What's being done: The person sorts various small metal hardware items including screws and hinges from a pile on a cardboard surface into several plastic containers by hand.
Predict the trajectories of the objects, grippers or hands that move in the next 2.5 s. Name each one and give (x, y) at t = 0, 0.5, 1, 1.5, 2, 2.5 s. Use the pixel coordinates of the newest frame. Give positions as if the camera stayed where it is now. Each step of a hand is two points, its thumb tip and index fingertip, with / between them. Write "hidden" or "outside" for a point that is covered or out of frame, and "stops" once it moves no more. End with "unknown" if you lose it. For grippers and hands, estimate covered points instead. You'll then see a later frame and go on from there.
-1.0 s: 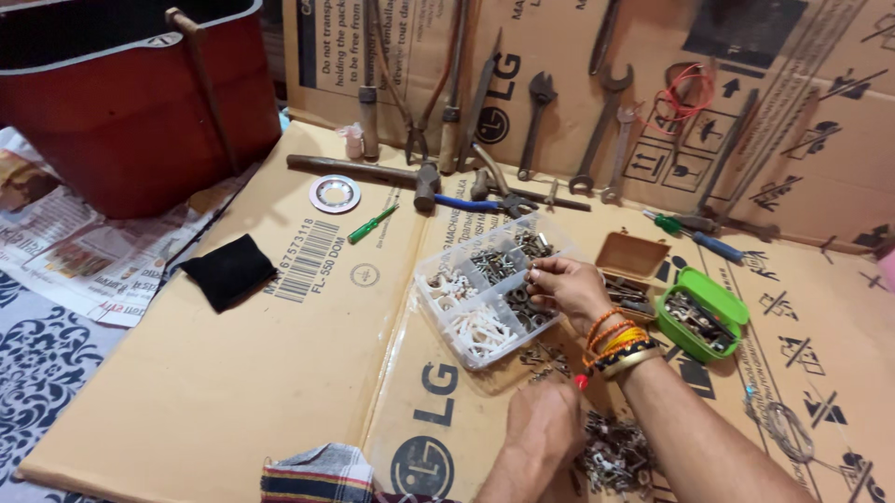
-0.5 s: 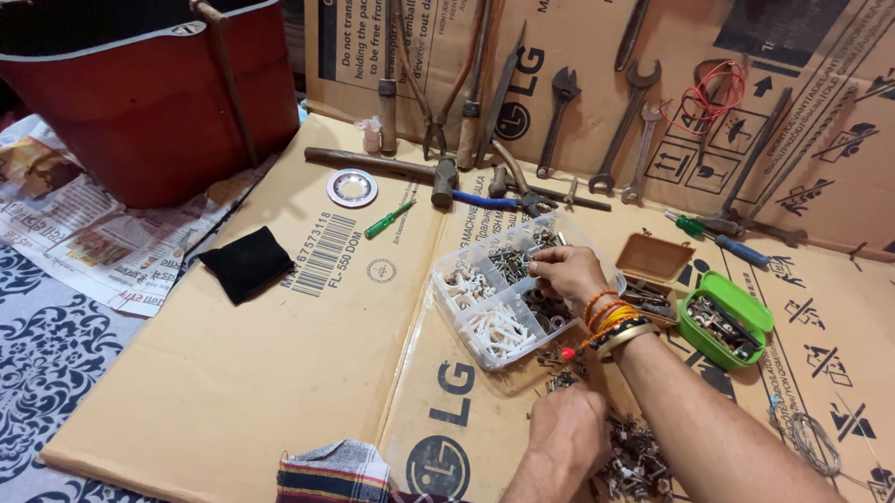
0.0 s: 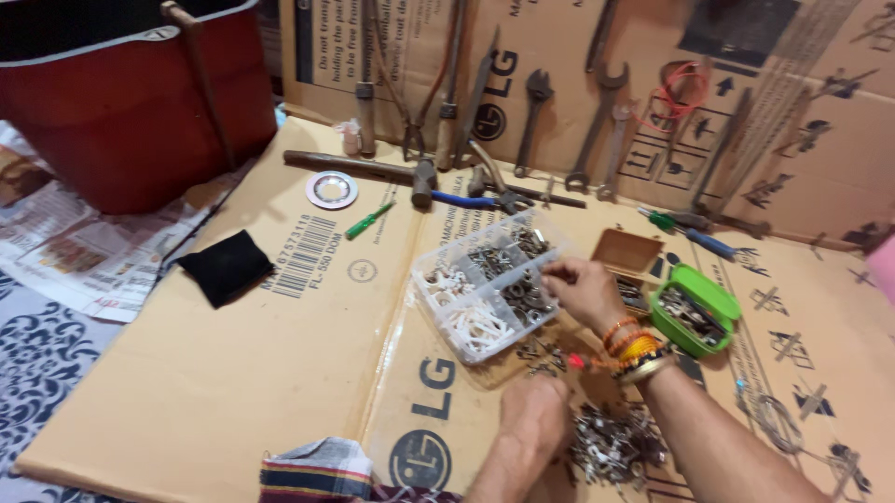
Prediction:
left hand: (560, 410)/(558, 408) (522, 394)/(526, 379) (534, 401)/(534, 380) (542, 398)/(563, 371) (534, 393)/(537, 391) (542, 393)/(552, 379)
right hand: (549, 278)/(546, 270) (602, 412)/(598, 380) stops

